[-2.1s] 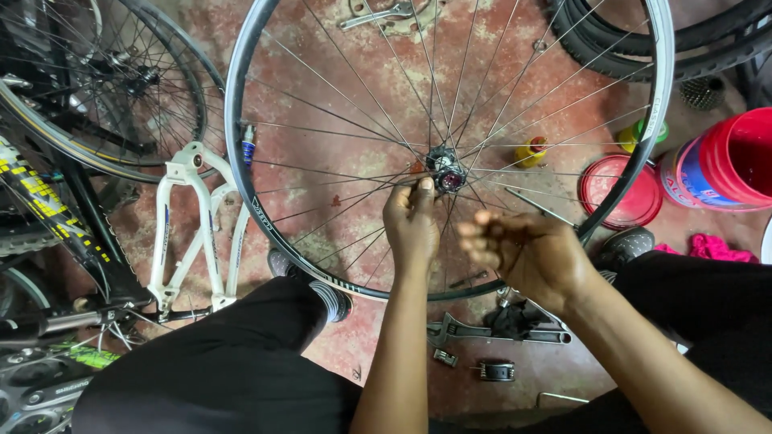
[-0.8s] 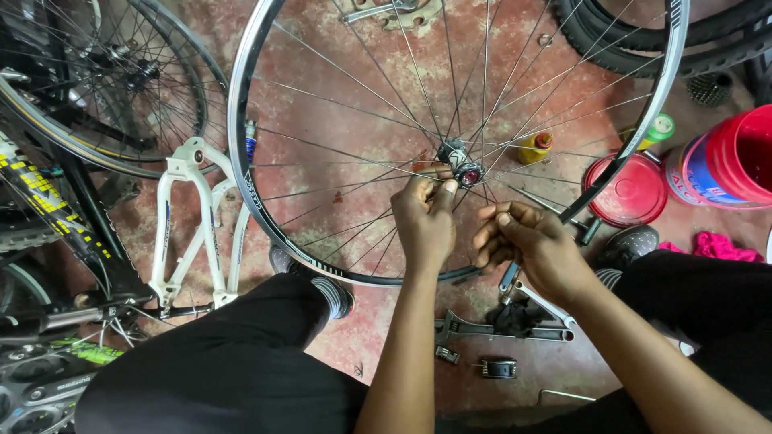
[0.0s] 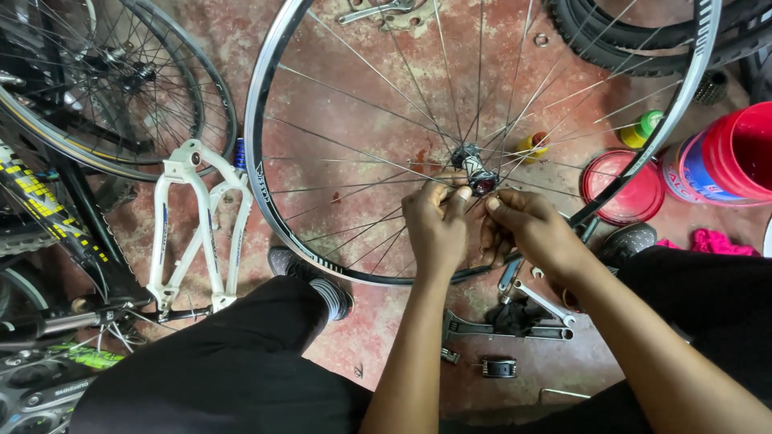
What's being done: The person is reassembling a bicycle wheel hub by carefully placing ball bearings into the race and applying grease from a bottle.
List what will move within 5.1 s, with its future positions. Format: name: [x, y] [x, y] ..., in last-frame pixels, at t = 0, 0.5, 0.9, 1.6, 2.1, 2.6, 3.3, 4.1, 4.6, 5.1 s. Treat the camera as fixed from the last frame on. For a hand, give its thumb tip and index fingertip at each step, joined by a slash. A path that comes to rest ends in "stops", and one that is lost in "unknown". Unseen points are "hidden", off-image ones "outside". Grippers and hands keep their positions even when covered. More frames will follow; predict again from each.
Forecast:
right hand: [494, 202]/[483, 219] [497, 201]/[488, 220] [497, 203]/[482, 214] [495, 195]/[487, 218] [502, 204]/[496, 227] [498, 192]/[493, 219] [497, 195]/[491, 219] [493, 204]/[497, 214] [496, 219]/[484, 202] [484, 220]/[479, 199]

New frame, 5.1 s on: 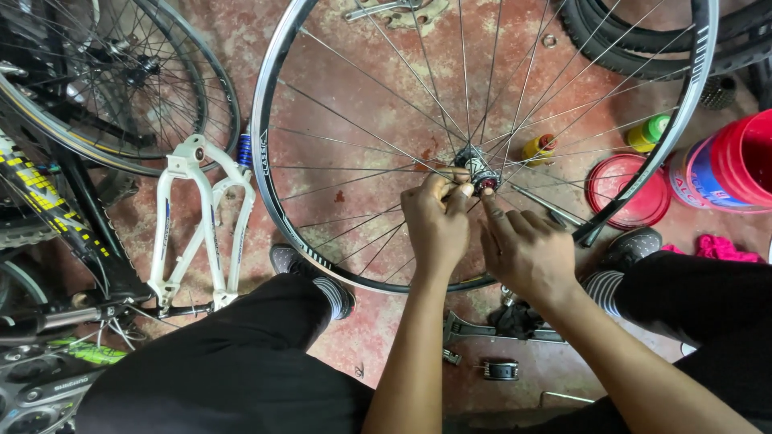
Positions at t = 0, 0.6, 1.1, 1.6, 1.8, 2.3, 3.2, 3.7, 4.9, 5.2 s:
silver-rimmed bicycle wheel: [476, 168] [478, 168] [475, 171] [452, 173] [435, 179] [382, 163] [341, 180] [337, 185] stops
left hand: [469, 194]/[467, 184] [473, 192]/[471, 184] [465, 196]/[464, 187] [444, 189]/[442, 180] [423, 190]/[423, 182] [371, 168]/[370, 166] [321, 187]/[324, 185] [321, 190]/[322, 189] [523, 198]/[527, 205] [586, 173]/[583, 180]
right hand: [489, 219]/[485, 198] [490, 220]/[488, 194] [484, 224]/[487, 210] [493, 234]/[505, 212] [507, 235]/[517, 220] [486, 238]/[502, 227] [475, 262]/[474, 233] [469, 277]/[475, 231] [573, 164]/[583, 155] [614, 163]/[635, 157]

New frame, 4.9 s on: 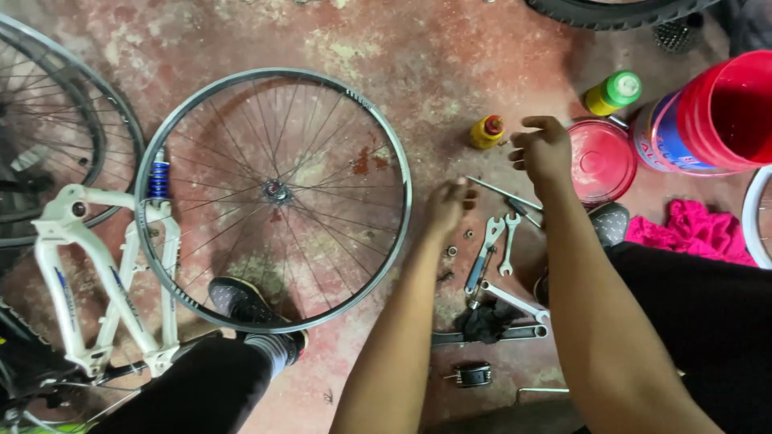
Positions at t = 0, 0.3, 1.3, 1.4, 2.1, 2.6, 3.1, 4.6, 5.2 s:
yellow plastic jar: [604, 99] [604, 99] [551, 120] [519, 131] [370, 291] [390, 350] [403, 323] [400, 322] [387, 253]
green jar lid: [624, 87] [624, 87] [569, 104] [534, 116] [351, 339] outside [397, 383] [402, 370] [464, 236]
left hand: [467, 179]/[474, 184] [526, 147]/[526, 152] [454, 198]/[460, 203] [440, 201]/[445, 196] [424, 294]/[369, 248] [430, 346]/[395, 281] [433, 333]/[412, 279] [426, 354]/[428, 303] [413, 270]/[385, 229]
right hand: [514, 136]/[525, 124] [563, 123]/[584, 114] [546, 127]/[579, 96] [514, 137]/[544, 100] [361, 305]/[376, 244] [411, 383]/[365, 348] [408, 352]/[400, 288] [407, 349]/[406, 292] [469, 245]/[470, 218]

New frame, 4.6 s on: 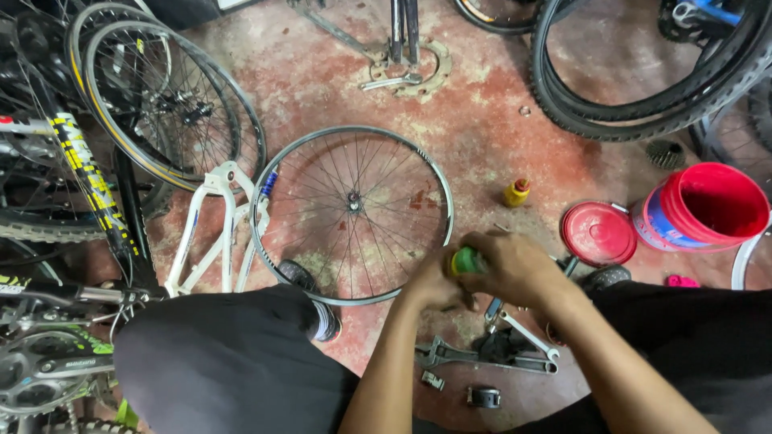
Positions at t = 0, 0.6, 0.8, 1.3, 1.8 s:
yellow plastic jar: [457, 264] [443, 241] [446, 245] [488, 218] [474, 231]
green jar lid: [469, 259] [498, 264] [497, 269] [490, 291] [490, 291]
left hand: [468, 305]/[475, 268] [458, 263]/[443, 225] [467, 270]/[445, 231] [519, 246]/[483, 193] [437, 211]/[469, 200]
right hand: [459, 284]/[463, 248] [498, 282]/[501, 262] [488, 307]/[500, 294] [515, 186]/[485, 198] [457, 227]/[475, 206]

